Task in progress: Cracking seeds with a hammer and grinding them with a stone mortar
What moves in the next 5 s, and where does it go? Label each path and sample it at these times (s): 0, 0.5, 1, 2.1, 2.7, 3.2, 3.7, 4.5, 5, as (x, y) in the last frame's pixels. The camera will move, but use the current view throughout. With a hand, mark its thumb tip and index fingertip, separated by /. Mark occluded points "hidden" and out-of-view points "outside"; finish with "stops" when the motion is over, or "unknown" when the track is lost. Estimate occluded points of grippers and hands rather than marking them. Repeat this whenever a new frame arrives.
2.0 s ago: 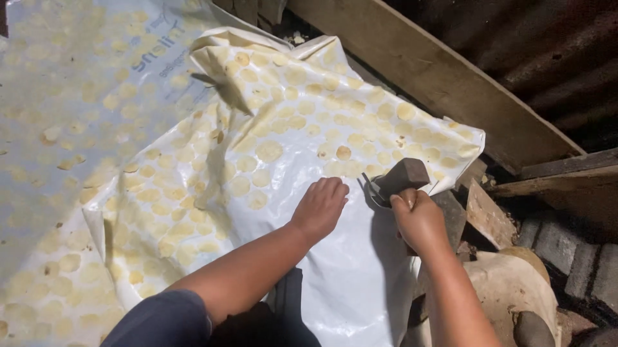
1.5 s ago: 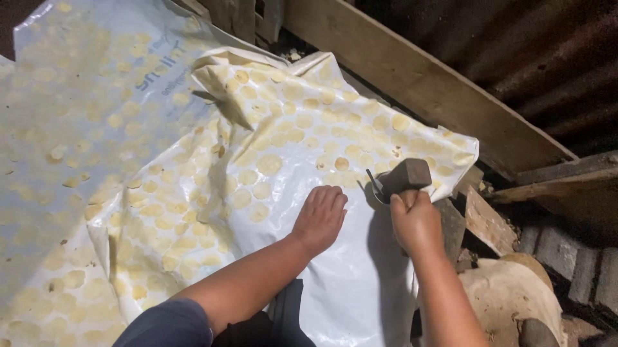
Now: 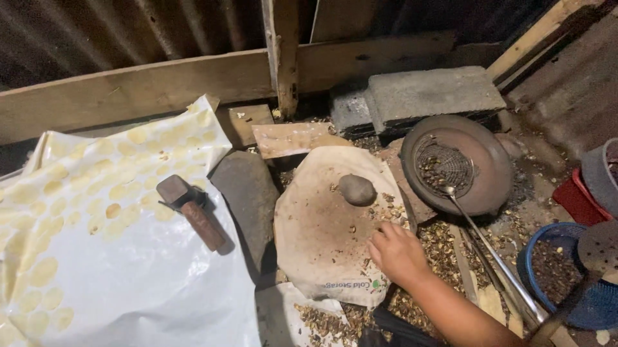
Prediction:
round grey stone: (357, 190) (357, 190) (357, 190) (387, 204) (366, 215) (357, 210) (353, 207) (349, 206) (341, 215)
handful of seeds: (432, 172) (430, 164) (438, 168) hidden hidden (316, 217) stops
right hand: (370, 240)/(377, 239) (422, 168)/(438, 167) (430, 178)/(432, 166) (382, 204)/(385, 188) (357, 223)/(360, 203) (355, 221)/(355, 199) (349, 217)/(353, 200) (346, 212)/(347, 194) (344, 224)/(342, 205)

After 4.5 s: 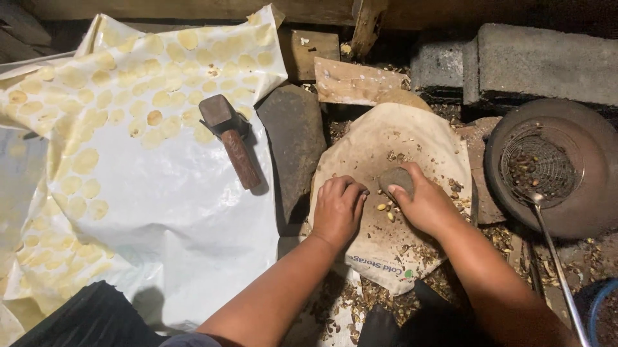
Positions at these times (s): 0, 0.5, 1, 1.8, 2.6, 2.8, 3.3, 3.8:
round grey stone: (396, 183) (382, 190) (386, 191) (379, 188) (361, 177) (369, 178) (371, 190) (363, 177)
left hand: (365, 195)/(363, 189) (364, 189)/(361, 181) (363, 203)/(358, 187) (356, 198)/(355, 187) (340, 203)/(339, 194) (339, 201)/(343, 193) (341, 194)/(334, 173) (351, 192)/(336, 164)
right hand: (391, 190)/(397, 169) (384, 202)/(388, 179) (381, 205)/(386, 181) (377, 200)/(381, 178) (362, 194)/(364, 171) (368, 190)/(371, 168) (371, 201)/(375, 177) (365, 184)/(369, 162)

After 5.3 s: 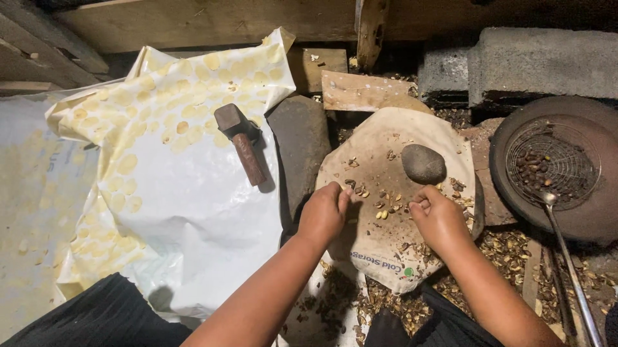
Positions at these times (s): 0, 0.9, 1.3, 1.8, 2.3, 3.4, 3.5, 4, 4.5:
short hammer with wooden handle: (239, 138) (239, 138) (239, 138) (239, 138) (239, 138) (239, 138) (239, 138) (175, 149) (133, 152)
handful of seeds: (380, 209) (343, 184) (344, 188) (346, 194) hidden (156, 180) (161, 181) hidden hidden
left hand: (350, 193)/(339, 201) (334, 191)/(340, 190) (346, 192)/(344, 187) (342, 180)/(359, 177) (197, 142)/(203, 138) (168, 163)/(185, 154) (175, 168)/(188, 160) (192, 164)/(190, 161) (194, 159)/(191, 158)
right hand: (411, 211)/(413, 205) (378, 214)/(381, 207) (370, 199)/(370, 193) (363, 186)/(366, 173) (309, 192)/(314, 190) (179, 171)/(184, 169) (181, 173)/(186, 171) (244, 151)/(261, 140) (223, 155)/(238, 156)

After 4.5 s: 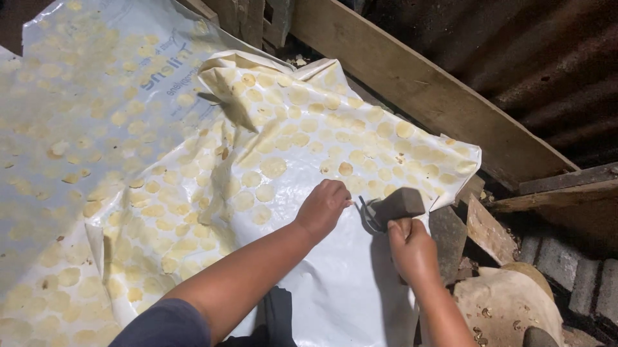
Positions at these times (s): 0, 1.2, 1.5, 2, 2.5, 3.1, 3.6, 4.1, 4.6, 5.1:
short hammer with wooden handle: (400, 214) (449, 202) (380, 200) (396, 189) (358, 209) (400, 170) (335, 187) (342, 182) (319, 180) (322, 178)
left hand: (348, 202)/(347, 200) (349, 199)/(348, 199) (328, 196)/(328, 194) (338, 203)/(334, 200) (311, 199)/(310, 194) (317, 197)/(328, 179) (292, 202)/(294, 190) (302, 185)/(309, 175) (286, 196)/(283, 178) (288, 203)/(288, 202)
right hand: (394, 227)/(401, 235) (417, 206)/(430, 202) (375, 216)/(391, 219) (388, 200)/(402, 211) (357, 222)/(374, 223) (394, 197)/(404, 187) (336, 209)/(355, 209) (339, 197)/(358, 203) (325, 197)/(342, 196) (325, 197)/(343, 197)

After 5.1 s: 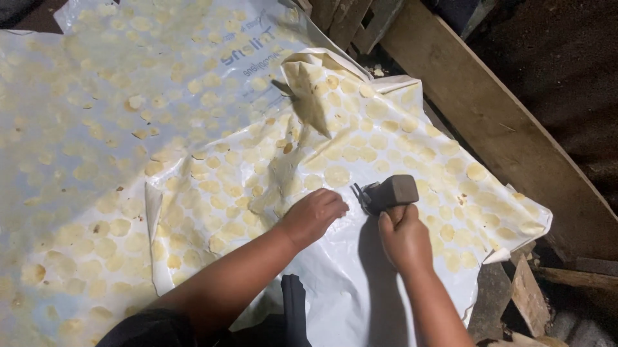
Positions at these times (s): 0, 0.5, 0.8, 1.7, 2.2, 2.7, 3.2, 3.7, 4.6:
short hammer with wooden handle: (394, 200) (428, 150) (388, 163) (468, 169) (378, 178) (383, 168) (410, 287) (482, 297) (462, 306)
left hand: (344, 211)/(344, 209) (346, 161)/(352, 155) (328, 225)/(330, 219) (354, 193)/(359, 176) (326, 179)/(334, 159) (325, 180)/(335, 158) (352, 195)/(354, 164) (376, 178)/(374, 148) (242, 121)/(239, 124)
right hand: (384, 216)/(400, 221) (403, 172)/(410, 178) (382, 181)/(397, 188) (450, 197)/(459, 187) (368, 201)/(387, 205) (374, 187)/(392, 188) (389, 300)/(406, 297) (453, 300)/(461, 302) (495, 227)/(492, 230)

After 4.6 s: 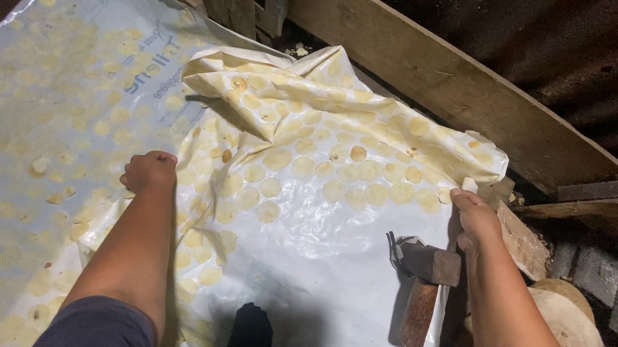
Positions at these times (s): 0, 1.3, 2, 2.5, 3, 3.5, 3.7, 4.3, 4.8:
white plastic sheet with yellow chips: (309, 198) (339, 228) outside stops
left hand: (169, 159)/(169, 162) (354, 235)/(360, 187) outside outside outside outside outside outside outside
right hand: (454, 188)/(455, 191) outside outside outside outside outside outside outside outside

